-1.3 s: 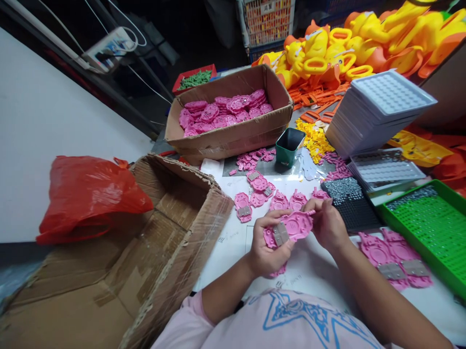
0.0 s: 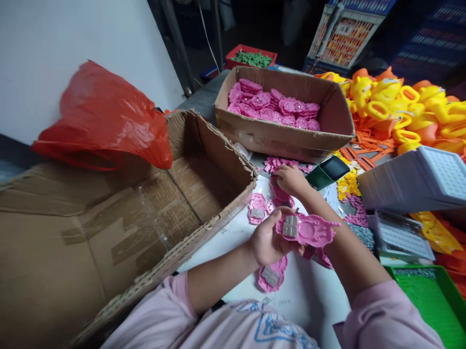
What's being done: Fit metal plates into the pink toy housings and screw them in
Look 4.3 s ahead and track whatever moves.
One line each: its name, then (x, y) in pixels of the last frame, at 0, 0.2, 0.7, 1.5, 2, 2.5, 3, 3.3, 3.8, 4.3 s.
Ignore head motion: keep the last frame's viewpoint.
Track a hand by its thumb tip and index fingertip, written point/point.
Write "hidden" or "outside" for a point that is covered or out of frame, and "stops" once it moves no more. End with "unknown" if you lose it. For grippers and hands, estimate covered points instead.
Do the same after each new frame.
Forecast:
pink toy housing with metal plate: (306, 230) (307, 230) (310, 245) (310, 254) (306, 264) (302, 264) (295, 267) (298, 257) (296, 265) (302, 244)
left hand: (281, 213)/(292, 213) (287, 218)/(293, 210) (309, 255)/(313, 231) (319, 266)/(308, 235) (312, 238)/(300, 241) (312, 241)/(308, 238) (303, 238)/(302, 241) (304, 228)/(303, 220) (310, 243)/(306, 227) (301, 223)/(297, 212)
right hand: (279, 179)/(272, 178) (281, 176)/(277, 175) (337, 232)/(331, 221) (316, 244)/(317, 231) (309, 251)/(312, 237) (306, 257)/(311, 245) (319, 267)/(321, 252) (315, 268)/(317, 254) (312, 268)/(315, 256) (298, 259)/(314, 239)

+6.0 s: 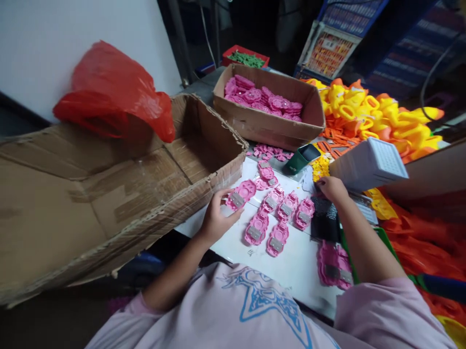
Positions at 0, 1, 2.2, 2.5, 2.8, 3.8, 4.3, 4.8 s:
pink toy housing with metal plate: (240, 196) (281, 229) (278, 235) (277, 238) (273, 232) (251, 199) (246, 199) (266, 217)
left hand: (241, 209)/(231, 191) (280, 243)/(278, 218) (274, 250)/(280, 227) (272, 252)/(279, 233) (273, 248)/(272, 222) (246, 199)/(248, 194) (241, 199)/(251, 187) (263, 218)/(268, 196)

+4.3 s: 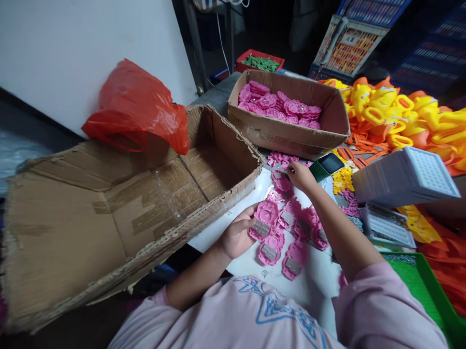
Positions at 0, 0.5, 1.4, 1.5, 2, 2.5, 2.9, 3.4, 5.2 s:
pink toy housing with metal plate: (263, 221) (282, 240) (295, 256) (295, 257) (295, 261) (290, 270) (288, 268) (284, 270) (292, 257)
left hand: (256, 220)/(267, 204) (282, 244)/(286, 216) (300, 242)/(297, 231) (300, 241)/(300, 231) (300, 245)/(299, 246) (302, 260)/(296, 255) (297, 250)/(293, 247) (298, 263)/(292, 254) (285, 192)/(275, 177)
right hand: (283, 169)/(286, 170) (305, 240)/(300, 231) (306, 256)/(306, 247) (306, 255)/(306, 247) (306, 260)/(310, 251) (303, 283)/(310, 270) (299, 290)/(311, 276) (286, 287)/(288, 283) (341, 205)/(344, 207)

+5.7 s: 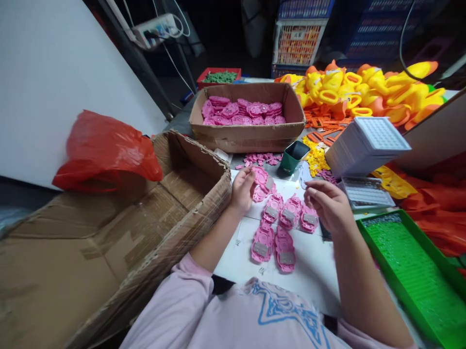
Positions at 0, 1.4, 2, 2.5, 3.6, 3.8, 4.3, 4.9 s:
pink toy housing with metal plate: (256, 177) (291, 237) (287, 234) (287, 235) (267, 227) (275, 226) (291, 228) (293, 227)
left hand: (253, 172)/(255, 168) (292, 219)/(309, 237) (295, 228)/(298, 238) (288, 224)/(298, 242) (263, 206)/(301, 217) (271, 206)/(298, 213) (289, 210)/(297, 212) (290, 212)/(293, 211)
right hand: (306, 189)/(302, 185) (296, 219)/(295, 218) (300, 227)/(297, 229) (299, 225)/(294, 225) (271, 181)/(273, 176) (304, 210)/(306, 202) (299, 222)/(295, 210) (296, 221)/(292, 213)

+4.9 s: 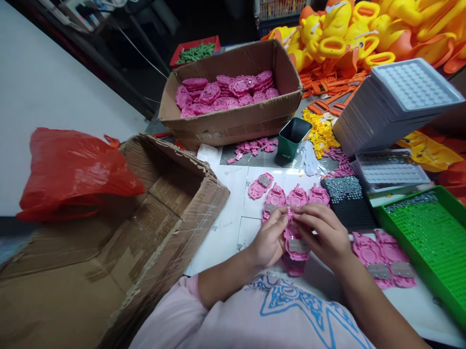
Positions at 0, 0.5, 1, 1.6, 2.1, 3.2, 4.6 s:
pink toy housing with metal plate: (295, 238) (288, 239) (277, 241) (272, 217) (295, 203) (296, 199) (296, 199)
pink toy housing with metal plate: (260, 185) (260, 185) (260, 185) (260, 185) (261, 184) (260, 174) (287, 228)
left hand: (290, 215)/(295, 211) (283, 216)/(287, 223) (280, 215)/(282, 219) (263, 196)/(270, 195) (258, 186)/(255, 176) (256, 191)/(236, 174) (284, 208)/(302, 227)
right hand: (299, 224)/(292, 217) (294, 230)/(294, 223) (293, 247)/(290, 229) (286, 237)/(289, 218) (302, 217)/(304, 202) unknown

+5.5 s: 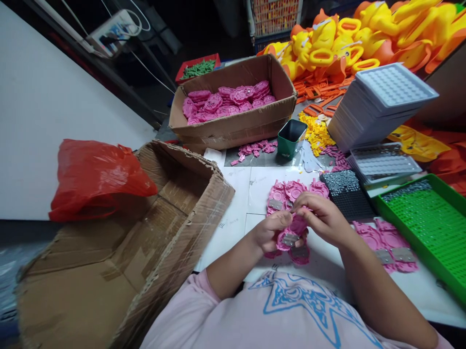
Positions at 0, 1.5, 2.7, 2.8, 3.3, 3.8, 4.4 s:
pink toy housing with metal plate: (292, 231) (263, 236) (336, 343) outside outside (302, 303) (303, 271)
left hand: (291, 218)/(305, 226) (250, 214)/(290, 226) (330, 311)/(335, 299) (330, 317)/(334, 309) (326, 322)/(328, 318) (311, 298)/(318, 293) (302, 261)/(318, 255)
right hand: (297, 209)/(296, 216) (242, 173)/(243, 177) (345, 314)/(346, 329) (343, 318)/(340, 330) (338, 329)/(331, 343) (316, 295)/(314, 303) (311, 267)/(312, 264)

